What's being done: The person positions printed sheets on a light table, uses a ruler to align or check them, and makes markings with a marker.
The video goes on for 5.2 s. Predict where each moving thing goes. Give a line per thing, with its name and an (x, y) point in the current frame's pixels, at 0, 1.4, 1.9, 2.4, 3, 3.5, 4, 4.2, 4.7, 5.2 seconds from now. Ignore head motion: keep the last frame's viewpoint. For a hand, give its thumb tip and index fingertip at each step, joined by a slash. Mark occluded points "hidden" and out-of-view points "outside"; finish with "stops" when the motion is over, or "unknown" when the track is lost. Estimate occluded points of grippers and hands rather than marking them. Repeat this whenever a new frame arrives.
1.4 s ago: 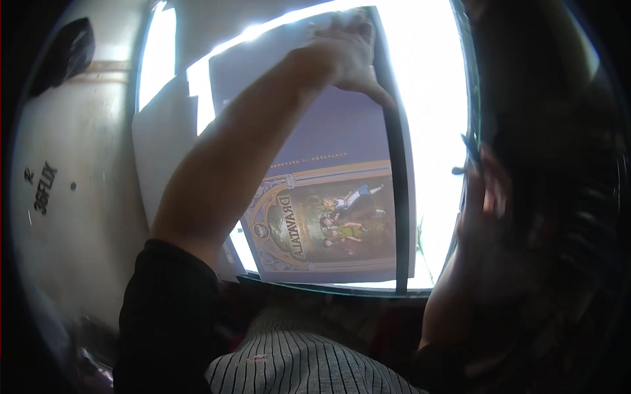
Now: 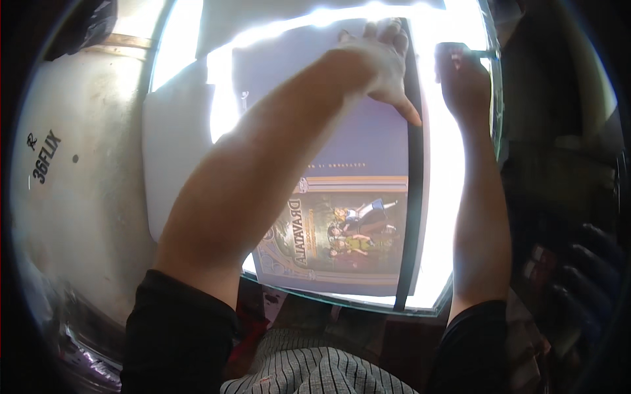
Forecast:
long dark ruler: (415, 158) (401, 175) (403, 180) (405, 174) (405, 173) (404, 173) (403, 172) (404, 173) (404, 170) (410, 166)
marker pen with red and white label: (473, 54) (442, 304) (429, 308) (433, 307) (440, 300) (436, 298) (437, 303) (438, 305) (438, 296) (491, 113)
left hand: (409, 118)/(395, 41) (396, 285)/(397, 217) stops
right hand: (432, 50)/(432, 49) (415, 281)/(429, 292) (408, 291)/(420, 289) (412, 288)/(421, 291) (418, 280)/(421, 279) (415, 277)/(418, 276) (417, 282)/(418, 285) (412, 287)/(417, 288) (411, 281)/(417, 284) (455, 80)/(457, 68)

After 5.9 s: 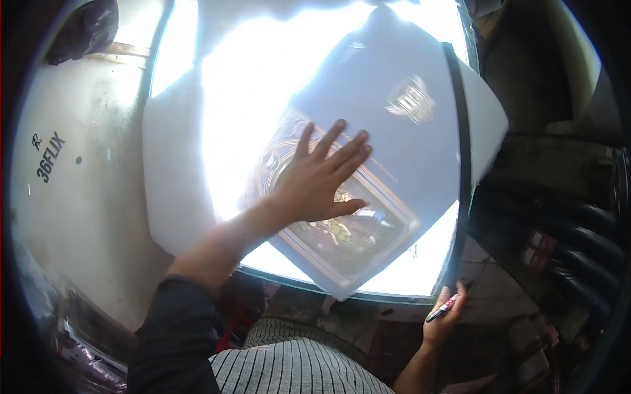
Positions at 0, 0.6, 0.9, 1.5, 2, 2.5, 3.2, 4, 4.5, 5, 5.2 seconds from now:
long dark ruler: (465, 167) (381, 161) (370, 163) (370, 164) (371, 164) (373, 165) (367, 177) (360, 174) (366, 176) (370, 164) (367, 161)
marker pen with red and white label: (443, 308) (403, 309) (387, 312) stops
left hand: (363, 196)/(363, 140) (353, 119)/(340, 70) (355, 123)/(342, 69) stops
right hand: (446, 289)/(460, 280) (398, 294)/(411, 288) (386, 301)/(389, 291) (383, 302)/(384, 292) (383, 301)/(384, 292) (383, 301)/(383, 294) (377, 302)/(384, 294) (378, 300)/(389, 292) (375, 301)/(385, 293) (382, 301)/(390, 295) (380, 301)/(390, 295)

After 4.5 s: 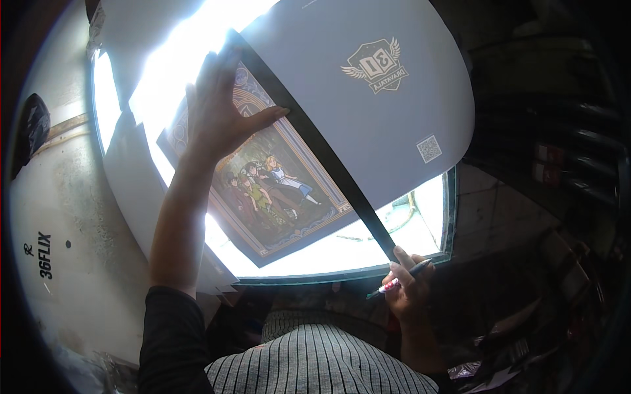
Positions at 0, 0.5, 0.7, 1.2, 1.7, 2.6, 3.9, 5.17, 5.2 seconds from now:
long dark ruler: (318, 144) (318, 129) (314, 128) (317, 127) (317, 135) hidden (320, 129) (314, 140) (314, 140)
marker pen with red and white label: (398, 280) (401, 280) (401, 279) (402, 280) (400, 280) (375, 45) (404, 214) (406, 282) (406, 282)
left hand: (281, 109)/(241, 40) (292, 112)/(242, 40) (290, 115)/(238, 42) (292, 114)/(240, 43) (299, 123)/(239, 40) unknown
right hand: (385, 272)/(391, 263) (392, 272)/(397, 264) (390, 271)/(398, 263) (393, 269)/(397, 264) (389, 272)/(395, 264) (323, 48)/(328, 36) (382, 206)/(385, 195) (392, 272)/(392, 266) (392, 271)/(392, 266)

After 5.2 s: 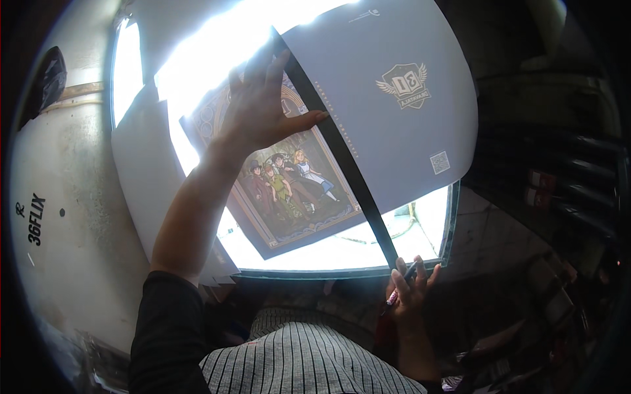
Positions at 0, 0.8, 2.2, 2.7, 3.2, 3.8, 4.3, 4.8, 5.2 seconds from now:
long dark ruler: (336, 144) (339, 138) (338, 141) (340, 145) (350, 139) (341, 143) (340, 140) (339, 131) (336, 133)
marker pen with red and white label: (401, 286) (402, 289) (404, 287) (403, 289) (408, 288) (405, 288) (422, 134) (339, 20) (337, 26)
left hand: (320, 115)/(288, 43) (322, 117)/(281, 50) (326, 136)/(282, 43) (322, 138)/(279, 51) unknown
right hand: (388, 275)/(390, 269) (399, 276)/(395, 270) (393, 277)/(392, 271) (395, 275)/(391, 272) (400, 276)/(397, 272) (399, 276)/(394, 273) (395, 127)/(401, 109) (300, 29)/(303, 23) (299, 33)/(303, 30)

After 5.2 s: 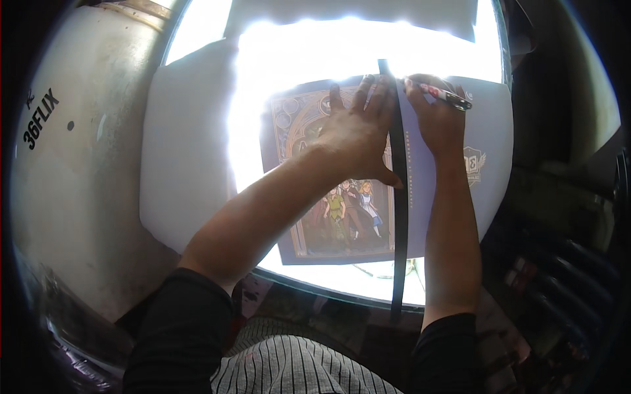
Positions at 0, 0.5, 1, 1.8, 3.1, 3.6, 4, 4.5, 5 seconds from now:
long dark ruler: (400, 180) (393, 177) (387, 174) (412, 177) (422, 182) (410, 206) (410, 185) (403, 176) (401, 172)
marker pen with red and white label: (440, 94) (425, 265) (392, 294) (406, 293) (403, 291) (400, 318) (409, 309) (387, 288) (388, 289)
printed book cover sheet: (404, 170) (404, 170) (396, 167) outside outside stops
printed book cover sheet: (189, 148) (189, 148) (189, 148) (189, 148) (271, 203) (323, 183) (329, 181) (324, 174) (324, 174)
right hand: (409, 82)/(410, 79) (410, 253)/(415, 245) (385, 284)/(400, 269) (399, 287)/(413, 273) (403, 281)/(415, 271) (393, 308)/(416, 305) (391, 297)/(412, 295) (378, 278)/(396, 270) (382, 281)/(396, 271)

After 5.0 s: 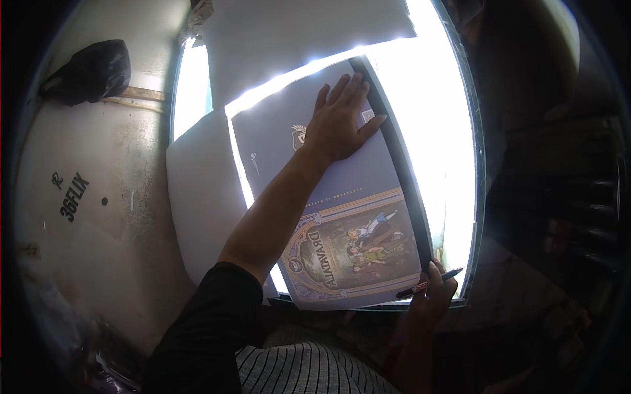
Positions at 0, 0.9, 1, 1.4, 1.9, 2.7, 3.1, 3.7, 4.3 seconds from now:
long dark ruler: (404, 165) (403, 182) (404, 182) (403, 185) (394, 185) (401, 171) (401, 170) (399, 168) (405, 185)
marker pen with red and white label: (430, 283) (432, 316) stops
right hand: (423, 277)/(431, 262) (419, 313)/(423, 304) (419, 313)/(423, 306) (423, 308)/(429, 300) (426, 309)/(431, 299) (427, 307)/(432, 300) (428, 308)/(431, 301) (426, 308)/(430, 302) (423, 314)/(427, 303)

